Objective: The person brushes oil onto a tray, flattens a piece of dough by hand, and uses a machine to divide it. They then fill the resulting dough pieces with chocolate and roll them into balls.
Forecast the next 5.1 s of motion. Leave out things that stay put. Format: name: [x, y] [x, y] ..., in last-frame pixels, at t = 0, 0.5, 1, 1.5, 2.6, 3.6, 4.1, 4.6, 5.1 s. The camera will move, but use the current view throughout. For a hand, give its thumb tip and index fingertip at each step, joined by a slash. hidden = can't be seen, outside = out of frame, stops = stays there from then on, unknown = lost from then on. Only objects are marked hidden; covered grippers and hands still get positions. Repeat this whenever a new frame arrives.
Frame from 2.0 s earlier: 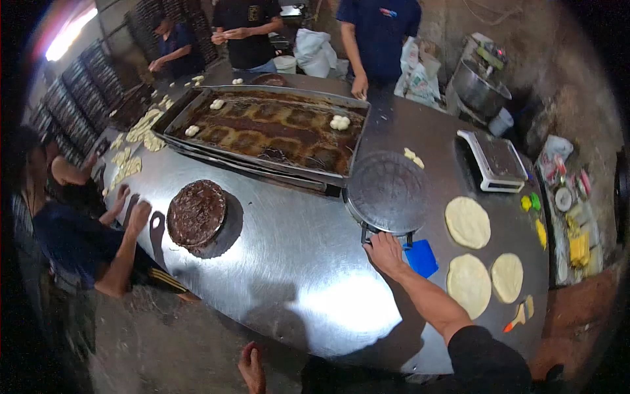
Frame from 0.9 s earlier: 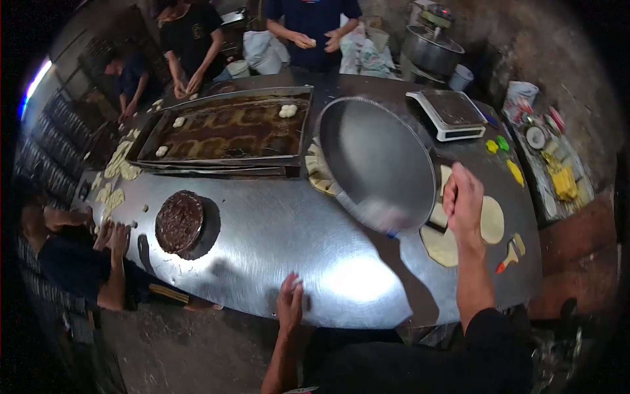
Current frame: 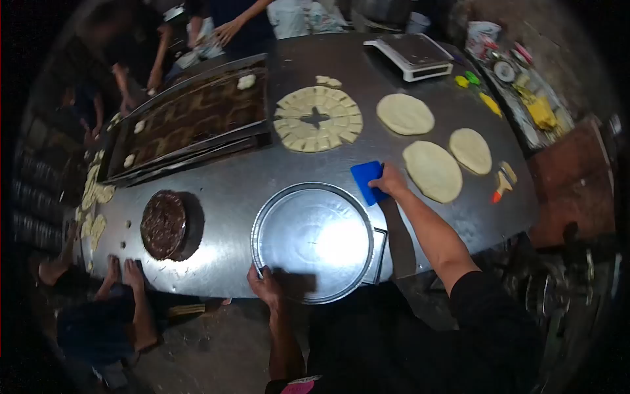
round metal tray with handle: [313, 242] [311, 229] [310, 236] [343, 227] [332, 226] stops
blue plastic dough scraper: [370, 182] [487, 220] [486, 209] stops
pastry brush with orange-tipped handle: [503, 182] [503, 182] [501, 166] [333, 203] [331, 181] [498, 211] stops
large flat dough round: [406, 114] [406, 114] [406, 114] [406, 114] [406, 114] [414, 112] [409, 113] [398, 117] [323, 231]
left hand: [264, 270]/[257, 262] [268, 244]/[259, 234] [278, 251]/[282, 256] [287, 227]/[285, 225] [270, 229]/[269, 224] [399, 96]/[394, 88] [401, 95]/[399, 99] [386, 116]/[381, 117] [312, 217]/[315, 213]
right hand: [371, 187]/[386, 163] [489, 218]/[488, 221] [500, 167]/[499, 163] [336, 215]/[330, 212] [330, 194]/[332, 187] [440, 118]/[440, 111] [419, 96]/[416, 98] [414, 127]/[414, 120] [335, 216]/[339, 210]

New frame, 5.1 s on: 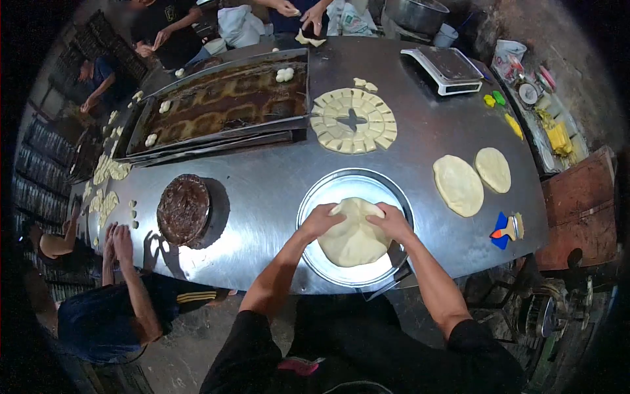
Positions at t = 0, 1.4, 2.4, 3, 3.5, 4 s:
round metal tray with handle: [355, 229] [360, 248] [377, 248] [365, 251] stops
large flat dough round: [353, 232] [363, 243] [378, 245] [365, 246] stops
left hand: [346, 218]/[347, 214] [350, 244]/[344, 220] [360, 218]/[362, 201] [329, 210]/[334, 200] [341, 256]/[335, 235] [363, 236]/[360, 210]
right hand: [368, 219]/[371, 214] [367, 216]/[371, 204] [377, 223]/[385, 202] [350, 233]/[352, 209] [355, 231]/[356, 208] [367, 231]/[371, 211]

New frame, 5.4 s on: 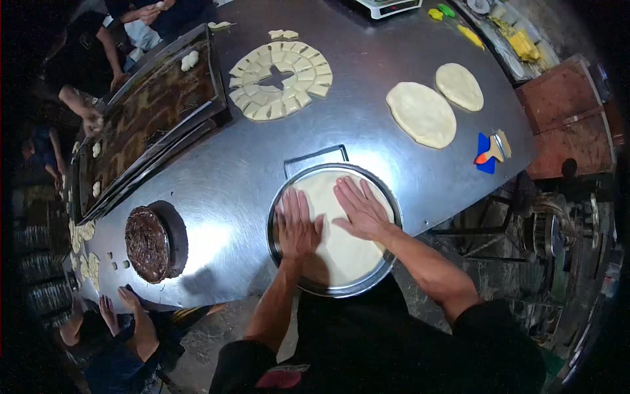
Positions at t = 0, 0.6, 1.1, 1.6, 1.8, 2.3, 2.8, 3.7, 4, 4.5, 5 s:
round metal tray with handle: [335, 230] [339, 231] [356, 216] [337, 223] [339, 222] [341, 215] [336, 222] [338, 216] [331, 228] [331, 233] [336, 215]
large flat dough round: [335, 229] [338, 230] [356, 214] [336, 222] [340, 220] [341, 215] [334, 222] [336, 215] [331, 228] [331, 232] [336, 214]
left hand: [319, 216]/[300, 194] [342, 211]/[341, 184] [288, 198]/[288, 189] [281, 224]/[271, 201] [339, 212]/[331, 186] [277, 199]/[274, 187] [276, 212]/[272, 195] [283, 184]/[280, 166] [280, 241]/[267, 225] [332, 215]/[326, 186] [274, 185]/[264, 169]
right hand: [336, 217]/[338, 188] [338, 213]/[349, 184] [302, 224]/[305, 190] [322, 195]/[319, 174] [338, 192]/[339, 172] [294, 217]/[289, 190] [303, 211]/[300, 183] [310, 194]/[313, 169] [304, 213]/[307, 185] [341, 206]/[345, 179] [283, 219]/[285, 189]

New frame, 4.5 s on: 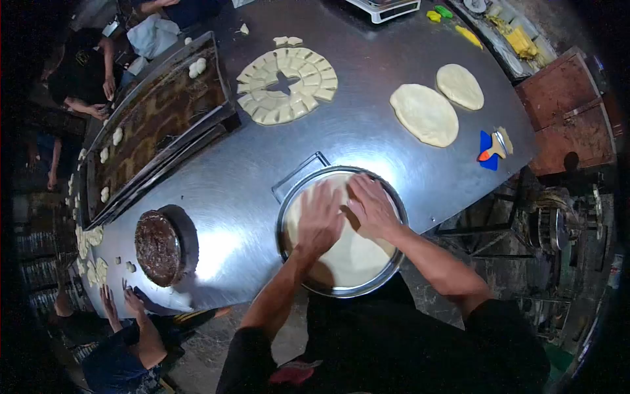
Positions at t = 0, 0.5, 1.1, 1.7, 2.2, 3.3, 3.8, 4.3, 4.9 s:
round metal tray with handle: [342, 231] [345, 215] [350, 226] [349, 214] [350, 219] [357, 205] [365, 218] [429, 252] [516, 267]
large flat dough round: [342, 230] [346, 213] [348, 226] [349, 214] [352, 217] [352, 206] [364, 216] [426, 249] [511, 264]
left hand: [342, 214]/[336, 186] [285, 186]/[274, 171] [308, 206]/[295, 186] [328, 195]/[321, 174] [296, 192]/[293, 179] [384, 204]/[379, 179] [375, 267]/[376, 261] [396, 278]/[391, 266] [495, 273]/[494, 263]
right hand: [351, 204]/[354, 179] [294, 219]/[296, 190] [335, 202]/[335, 178] [353, 188]/[351, 166] [305, 230]/[301, 198] [391, 153]/[393, 135] [413, 176]/[416, 170] [446, 283]/[447, 272] [506, 296]/[505, 294]

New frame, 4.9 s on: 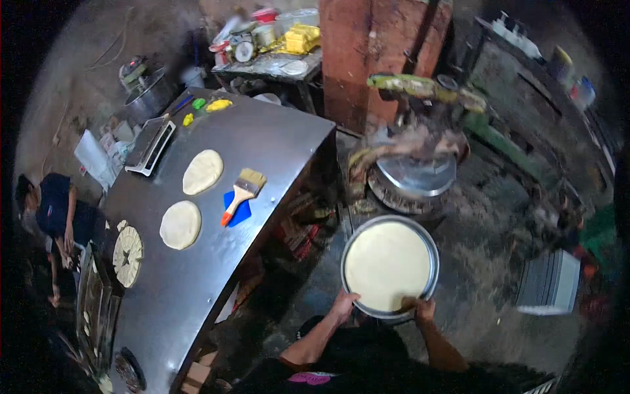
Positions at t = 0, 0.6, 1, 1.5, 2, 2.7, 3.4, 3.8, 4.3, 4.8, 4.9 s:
round metal tray with handle: [390, 267] [401, 199] [402, 204] [402, 204] [402, 204] [402, 204] [402, 204] [402, 204] [402, 204] [406, 230] [412, 246]
large flat dough round: [388, 266] [393, 201] hidden hidden hidden hidden hidden hidden hidden [408, 230] [414, 244]
long metal dough divider lever: [426, 28] [426, 28] [442, 5] [482, 175] [452, 189] [435, 196] [449, 199] [539, 121] [477, 81] [428, 61] [428, 61]
left hand: [359, 295]/[358, 282] [400, 225]/[403, 229] [409, 85]/[401, 88] [509, 285]/[510, 280] [477, 301]/[477, 297] [461, 307]/[463, 297] [459, 303]/[460, 299] [594, 183]/[591, 170] unknown
right hand: [415, 300]/[413, 299] [471, 125]/[465, 114] outside [506, 319]/[520, 293] [464, 323]/[476, 312] [445, 315]/[452, 307] [456, 311]/[458, 307] [600, 248]/[566, 242] unknown

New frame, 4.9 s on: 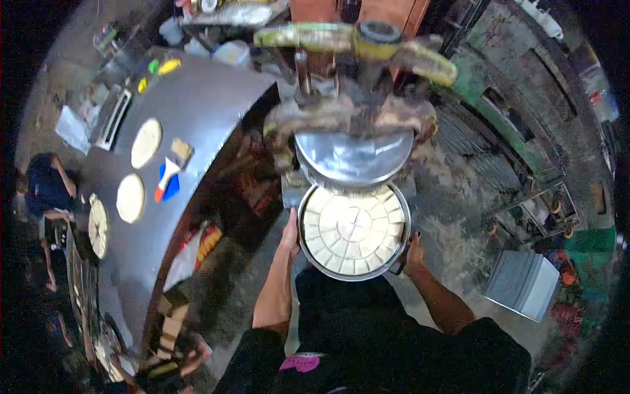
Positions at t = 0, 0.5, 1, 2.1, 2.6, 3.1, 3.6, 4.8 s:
round metal tray with handle: [354, 228] [312, 273] [169, 338] [111, 300] stops
large flat dough round: [354, 228] [309, 276] [158, 349] hidden hidden hidden hidden hidden
small cut dough piece: hidden hidden hidden hidden [98, 251] [101, 311] [102, 327] [112, 340]
left hand: [293, 211]/[306, 217] [254, 295]/[267, 289] [177, 363]/[173, 347] [159, 364]/[158, 361] [119, 342]/[119, 338] [102, 313]/[102, 309] [103, 332]/[103, 327] [129, 358]/[127, 356]
right hand: [414, 234]/[405, 240] [376, 241]/[366, 254] [124, 336]/[131, 339] [100, 293]/[104, 291] [98, 253]/[100, 251] [99, 313]/[98, 308] [99, 327]/[100, 323] [110, 338]/[112, 341]

